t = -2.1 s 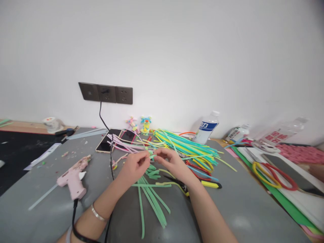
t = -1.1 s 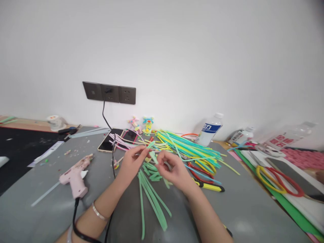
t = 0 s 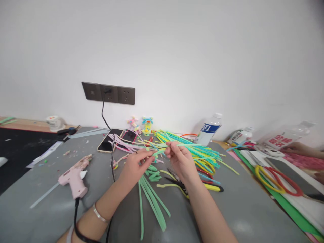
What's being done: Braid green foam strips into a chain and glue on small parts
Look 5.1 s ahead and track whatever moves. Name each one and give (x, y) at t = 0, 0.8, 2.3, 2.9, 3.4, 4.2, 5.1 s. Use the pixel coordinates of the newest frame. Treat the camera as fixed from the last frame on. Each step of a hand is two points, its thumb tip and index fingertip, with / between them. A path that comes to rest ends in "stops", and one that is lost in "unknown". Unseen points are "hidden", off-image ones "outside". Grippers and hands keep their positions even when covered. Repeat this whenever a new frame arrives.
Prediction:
green pipe-cleaner craft piece: (155, 156) (156, 155) (156, 155) (156, 155) (156, 155) (153, 159) (148, 156)
green pipe-cleaner strip: (166, 148) (174, 147) (175, 147) (173, 151) (172, 154) (172, 157) (161, 166)
left hand: (153, 157)/(157, 154) (152, 157)/(155, 152) (152, 156)/(155, 153) (152, 156)/(155, 154) (152, 157)/(155, 154) (157, 157)/(154, 162) (149, 148)/(148, 151)
right hand: (172, 144)/(167, 147) (163, 149)/(161, 149) (162, 150)/(161, 150) (162, 151)/(159, 152) (162, 152)/(159, 153) (158, 157)/(154, 158) (152, 158)/(149, 156)

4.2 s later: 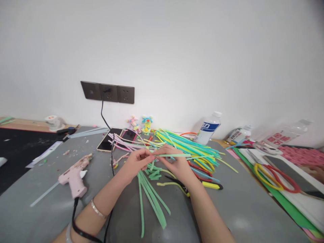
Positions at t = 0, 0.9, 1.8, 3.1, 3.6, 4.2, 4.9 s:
green pipe-cleaner strip: (171, 155) (161, 165) (171, 150) (159, 150) (157, 149) (162, 150) (163, 158)
left hand: (156, 156)/(153, 161) (149, 147)/(147, 149) (154, 157)/(155, 155) (159, 160)/(157, 166) (159, 164)/(156, 166) (159, 161)/(153, 165) (156, 155)/(149, 160)
right hand: (157, 156)/(153, 157) (151, 157)/(149, 155) (159, 151)/(160, 157) (156, 156)/(159, 160) (156, 156)/(159, 161) (156, 154)/(158, 158) (155, 156)/(156, 162)

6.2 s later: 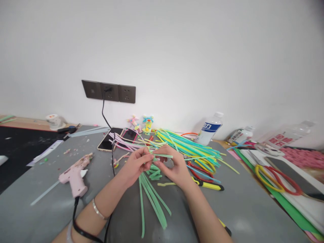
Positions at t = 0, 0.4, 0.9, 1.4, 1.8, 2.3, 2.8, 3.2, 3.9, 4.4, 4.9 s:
green pipe-cleaner craft piece: (152, 157) (153, 157) (153, 155) (156, 157) (156, 159) (157, 160) (158, 157) (156, 156) (154, 155) (157, 156) (158, 163)
green pipe-cleaner strip: (163, 156) (164, 157) (165, 161) (170, 159) (169, 159) (169, 159) (167, 153) (165, 154) (161, 153) hidden hidden
left hand: (156, 154)/(146, 160) (156, 155)/(146, 161) (156, 155)/(148, 162) (157, 159)/(155, 157) (156, 159)/(156, 159) (155, 161)/(157, 161) (154, 158)/(156, 159) (157, 157)/(157, 155) (154, 156)/(156, 153) (155, 158)/(158, 159) (159, 166)/(159, 168)
right hand: (155, 161)/(153, 157) (152, 164)/(153, 156) (154, 160)/(156, 161) (158, 159)/(159, 159) (158, 161)/(159, 160) (158, 160)/(159, 161) (161, 151)/(163, 155) (158, 155)/(161, 155) (158, 153)/(158, 152) (159, 156)/(159, 156) (162, 163)/(163, 161)

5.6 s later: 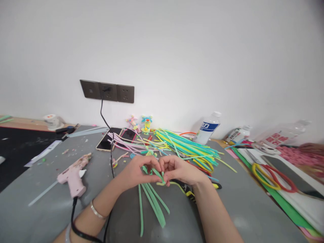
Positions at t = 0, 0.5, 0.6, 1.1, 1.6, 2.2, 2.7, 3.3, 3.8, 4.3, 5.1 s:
green pipe-cleaner craft piece: (155, 169) (154, 169) (154, 169) (156, 164) (155, 155) (154, 155) (153, 156) (154, 156) (150, 154) stops
green pipe-cleaner strip: hidden hidden hidden hidden hidden hidden hidden hidden hidden (154, 192) (156, 179)
left hand: (163, 180)/(160, 174) (163, 183)/(164, 179) (162, 182)/(163, 178) (161, 170)/(158, 170) (153, 157)/(153, 158) (151, 156)/(152, 157) (150, 155)/(151, 156) (150, 154)/(152, 155) (145, 151)/(146, 150) (148, 153)/(149, 153) (146, 150)/(147, 150)
right hand: (162, 180)/(163, 173) (161, 184)/(162, 179) (161, 183)/(162, 179) (159, 167)/(159, 165) (157, 156)/(157, 157) (154, 156)/(155, 157) (155, 154)/(157, 158) (156, 153)/(156, 154) (149, 172)/(158, 176) (149, 183)/(151, 185) (149, 174)/(155, 174)

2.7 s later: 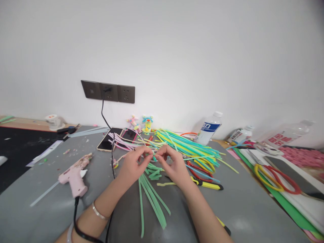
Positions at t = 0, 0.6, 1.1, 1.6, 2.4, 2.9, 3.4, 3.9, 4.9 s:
green pipe-cleaner strip: hidden hidden hidden (155, 193) (157, 179) (166, 165) (176, 151) (170, 150) (173, 151)
left hand: (150, 155)/(152, 157) (151, 154)/(153, 155) (146, 151)/(147, 151) (148, 153)/(149, 153) (147, 151)/(147, 150) (148, 149)/(147, 151) (150, 153)/(151, 151) (148, 155)/(151, 152) (152, 154)/(153, 152)
right hand: (156, 154)/(158, 159) (156, 154)/(157, 155) (150, 172)/(159, 177) (149, 184)/(152, 185) (150, 174)/(156, 175) (181, 140)/(174, 159) (165, 148)/(168, 150) (162, 149)/(163, 151) (160, 149)/(165, 152)

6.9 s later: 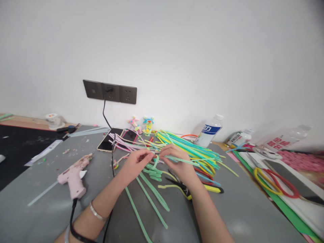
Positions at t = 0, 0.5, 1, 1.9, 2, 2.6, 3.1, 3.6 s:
green pipe-cleaner craft piece: (156, 159) (154, 160) (153, 158) (151, 155) (153, 155) (155, 158) (158, 162) (159, 168)
green pipe-cleaner strip: (180, 160) (177, 159) (172, 170) (168, 166) (172, 162) (166, 148) (164, 147) (166, 152)
left hand: (154, 155)/(156, 161) (157, 159)/(154, 162) (154, 153)/(152, 156) (152, 149)/(145, 157) (152, 150)/(145, 158) (158, 156)/(153, 158) (162, 162)/(155, 164) (161, 166)/(159, 169)
right hand: (161, 156)/(158, 159) (158, 158)/(155, 160) (157, 160)/(157, 164) (157, 158)/(154, 156) (159, 156)/(158, 156) (158, 155)/(159, 157) (159, 157)/(160, 159) (160, 163)/(160, 165)

